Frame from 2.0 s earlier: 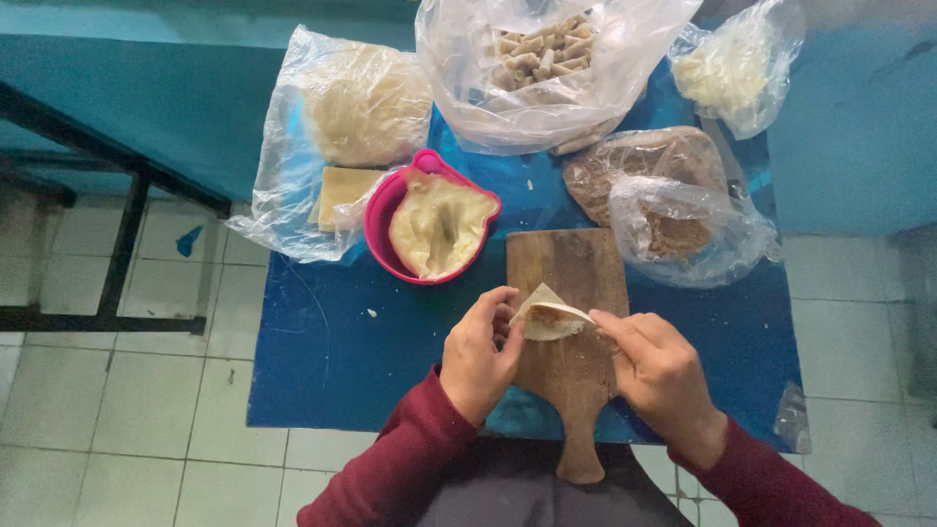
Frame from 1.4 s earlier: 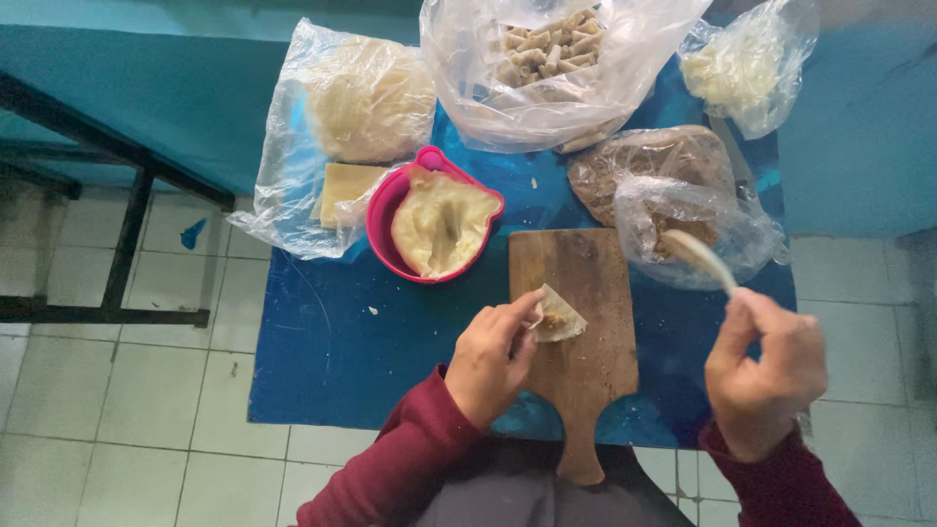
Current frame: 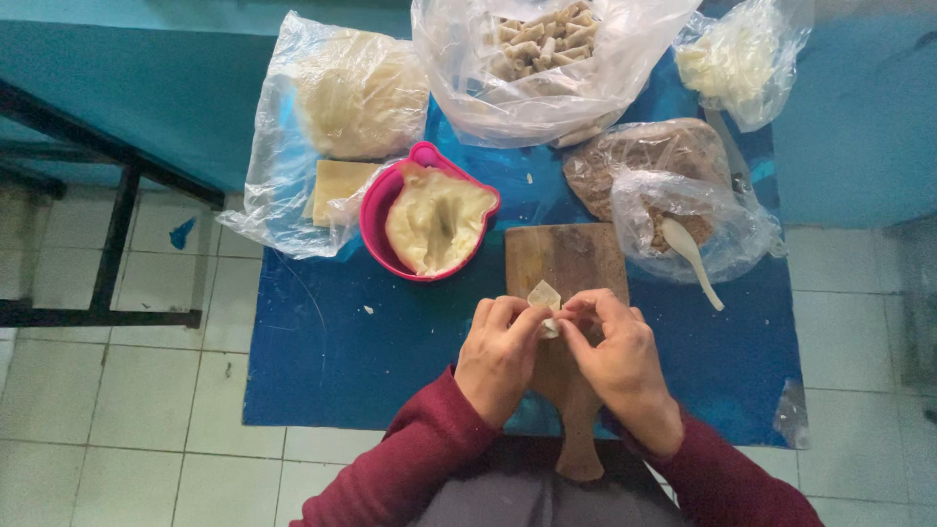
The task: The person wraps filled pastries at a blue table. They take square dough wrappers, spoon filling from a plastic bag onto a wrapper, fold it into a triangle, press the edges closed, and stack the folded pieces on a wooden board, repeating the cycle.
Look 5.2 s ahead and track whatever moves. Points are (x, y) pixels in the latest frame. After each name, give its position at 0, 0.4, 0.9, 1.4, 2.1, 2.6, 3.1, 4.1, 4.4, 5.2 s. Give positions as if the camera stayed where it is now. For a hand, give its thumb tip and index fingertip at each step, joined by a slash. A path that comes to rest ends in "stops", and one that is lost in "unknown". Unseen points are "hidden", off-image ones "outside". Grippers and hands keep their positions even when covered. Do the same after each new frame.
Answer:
small filled pastry roll: (546, 309) (544, 308) (543, 302) (545, 306) (547, 304) (546, 301) (543, 302) (549, 296) (547, 293) (543, 268)
left hand: (534, 333)/(545, 312) (527, 339)/(542, 324) (530, 329)/(533, 318) (534, 306)/(532, 301) (526, 325)/(534, 323) (520, 325)/(529, 316) (524, 313)/(530, 310) (526, 313)/(533, 302) (526, 311)/(530, 302) (482, 186)/(490, 146)
right hand: (562, 323)/(572, 306) (571, 350)/(555, 321) (553, 323)/(559, 317) (556, 314)/(567, 304) (561, 324)/(557, 317) (561, 331)/(555, 315) (555, 308)/(558, 306) (560, 304)/(553, 294) (556, 305)/(552, 294) (550, 274)/(545, 262)

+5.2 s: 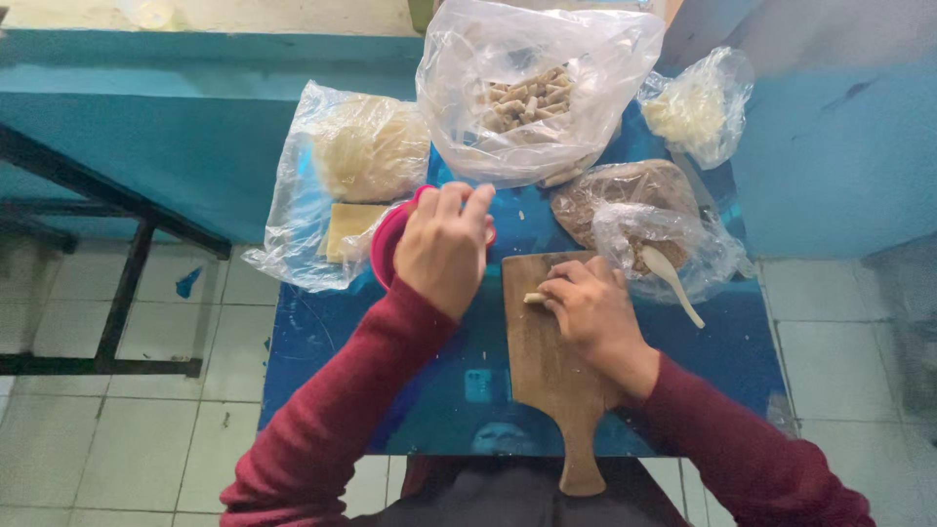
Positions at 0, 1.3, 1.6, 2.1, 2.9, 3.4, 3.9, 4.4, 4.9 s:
stack of square dough wrappers: (354, 233) (354, 233) (354, 233) (359, 218) (345, 218) (523, 273) (548, 317) (549, 319) (540, 315)
large plastic bag of pastry rolls: (531, 95) (572, 70) (553, 95) stops
left hand: (479, 222)/(485, 187) (509, 99)/(505, 79) (504, 236)/(486, 206) (335, 190)/(331, 195) (340, 218)/(311, 203) (512, 267)/(510, 243) (537, 301)/(562, 280) (541, 300)/(565, 284) (530, 296)/(555, 278)
right hand: (545, 304)/(540, 293) (706, 86)/(706, 71) (686, 162)/(691, 129) (794, 198)/(807, 174) (759, 245)/(775, 218) (574, 275)/(575, 254) (562, 304)/(558, 287) (566, 310)/(559, 295) (565, 314)/(566, 303)

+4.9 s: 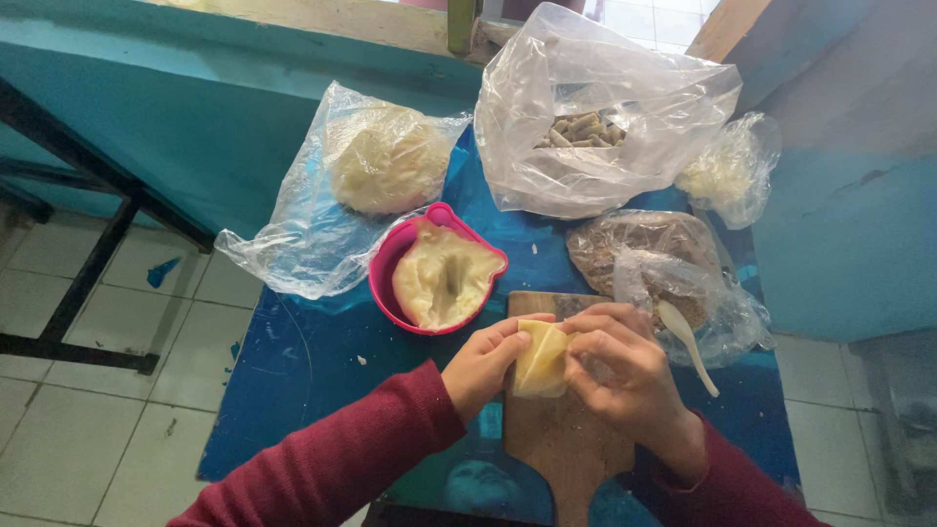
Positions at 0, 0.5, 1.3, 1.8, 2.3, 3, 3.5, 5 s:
stack of square dough wrappers: (539, 359) (535, 330) (491, 294) (542, 365) (538, 358) (551, 353) (550, 349) (516, 371)
thin square dough wrapper: hidden (554, 349) (556, 345) (560, 328) stops
thin square dough wrapper: hidden hidden hidden hidden (562, 377) (560, 339) (563, 333) (555, 343)
left hand: (528, 337)/(556, 321) (523, 328)/(536, 297) (473, 304)/(472, 262) (525, 351)/(546, 317) (526, 348)/(549, 321) (534, 354)/(560, 329) (537, 360)/(550, 317) (521, 348)/(524, 329)
right hand: (566, 361)/(570, 350) (579, 356)/(591, 344) (566, 339)/(564, 327) (563, 353)/(557, 328) (578, 357)/(579, 339) (546, 382)/(551, 362) (556, 368)/(557, 352) (569, 347)/(575, 341)

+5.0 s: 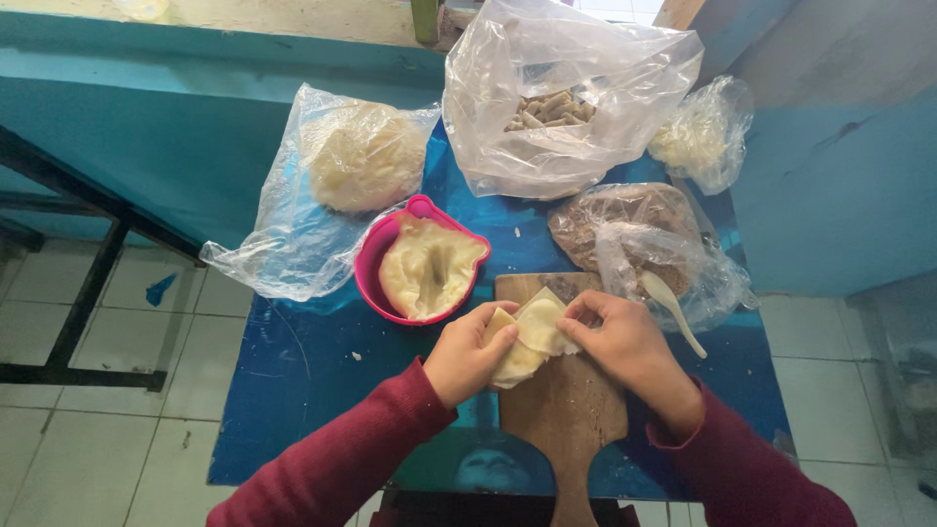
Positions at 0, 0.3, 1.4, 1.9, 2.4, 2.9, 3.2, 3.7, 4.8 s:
stack of square dough wrappers: (512, 353) (514, 361) (543, 333) (537, 313) (477, 279) (498, 296) (505, 308) (542, 324) (536, 331)
thin square dough wrapper: hidden hidden (537, 357) (533, 340) (516, 406) (539, 344) (541, 339) (541, 356) (541, 356)
left hand: (515, 331)/(517, 311) (514, 342)/(520, 326) (523, 342)/(541, 304) (524, 327)/(526, 286) (467, 289)/(455, 253) (489, 303)/(483, 268) (495, 310)/(496, 275) (514, 359)/(530, 293) (519, 344)/(530, 292)
right hand: (562, 325)/(568, 318) (563, 329)/(572, 320) (569, 343)/(586, 331) (580, 332)/(584, 323) (550, 381)/(539, 353) (561, 339)/(559, 298) (559, 333)/(561, 293) (537, 362)/(545, 339) (564, 347)/(560, 338)

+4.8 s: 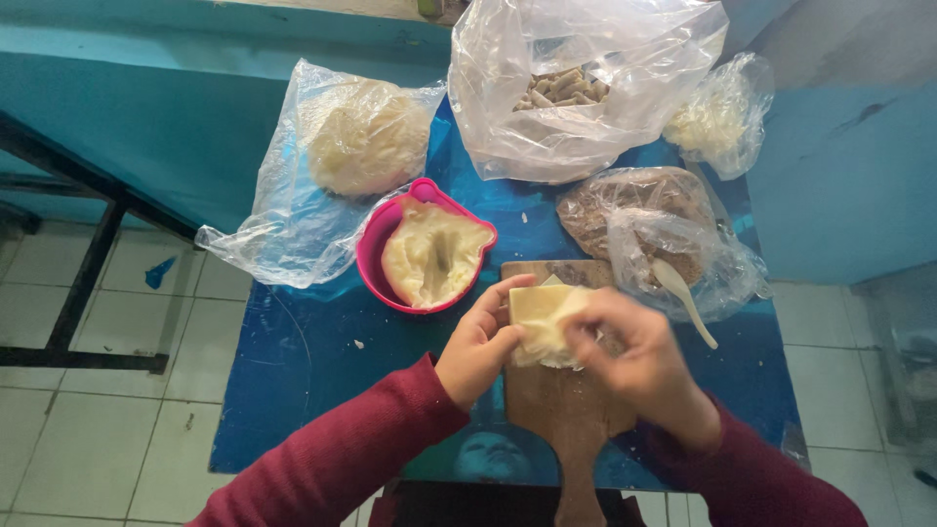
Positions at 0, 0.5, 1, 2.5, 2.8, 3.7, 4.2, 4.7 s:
stack of square dough wrappers: (542, 319) (554, 335) (496, 273) (556, 320) (561, 327) (517, 289) (520, 293) (522, 298)
thin square dough wrapper: (555, 326) (546, 359) (531, 392) (567, 338) stops
thin square dough wrapper: hidden hidden hidden (550, 348) (555, 348) (549, 373) (548, 368) (553, 363)
left hand: (524, 331)/(535, 279) (540, 357)/(555, 302) (495, 286)/(478, 240) (542, 355)/(555, 287) (549, 362)/(560, 292) (514, 319)/(502, 250) (517, 323)/(508, 254) (518, 325)/(512, 256)
right hand: (571, 336)/(566, 326) (556, 363)/(545, 341) (549, 394)/(543, 356) (566, 355)/(562, 344) (574, 352)/(567, 346) (548, 387)/(554, 373) (573, 361)/(581, 353) (586, 366)/(595, 361)

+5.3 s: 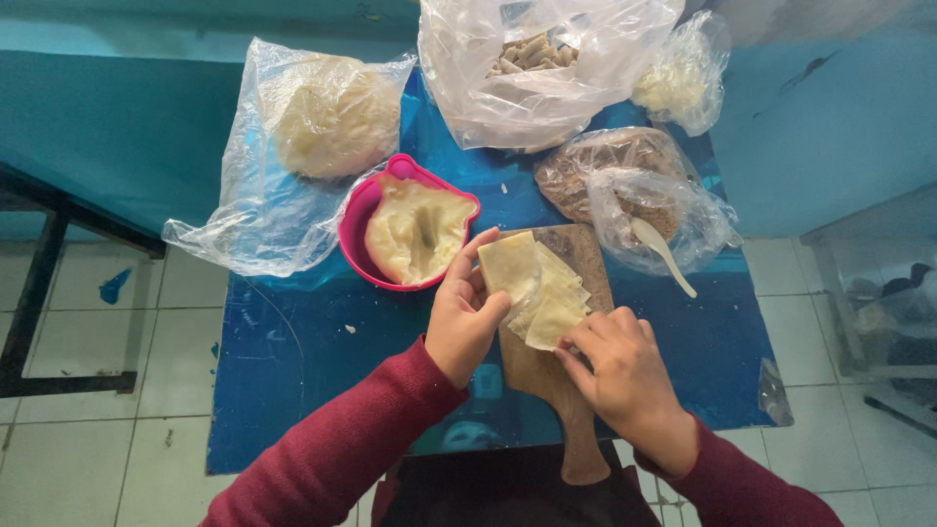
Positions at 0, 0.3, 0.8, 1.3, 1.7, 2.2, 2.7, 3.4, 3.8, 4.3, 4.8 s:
stack of square dough wrappers: (509, 271) (527, 284) (551, 306) (553, 317) (553, 322) (552, 324) (550, 351) (525, 397) (487, 396) (478, 391) (478, 392)
thin square dough wrapper: (550, 319) (555, 328) (563, 337) stops
thin square dough wrapper: hidden hidden hidden hidden hidden hidden hidden (531, 415) (603, 338) (558, 344) (553, 353)
left hand: (508, 298)/(497, 232) (513, 309)/(516, 239) (540, 351)/(541, 255) (542, 361)/(546, 262) (539, 369)/(545, 264) (537, 368)/(543, 265) (537, 399)/(542, 289) (514, 436)/(499, 337) (471, 423)/(454, 332) (462, 418)/(444, 331) (460, 421)/(445, 333)
right hand: (558, 359)/(565, 349) (555, 357)/(565, 339) (558, 341)/(556, 327) (560, 350)/(557, 340) (562, 349)/(559, 338) (557, 366)/(555, 345) (548, 395)/(549, 381) (540, 432)/(535, 422) (637, 328)/(633, 323) (540, 368)/(544, 354) (572, 344)/(578, 337)

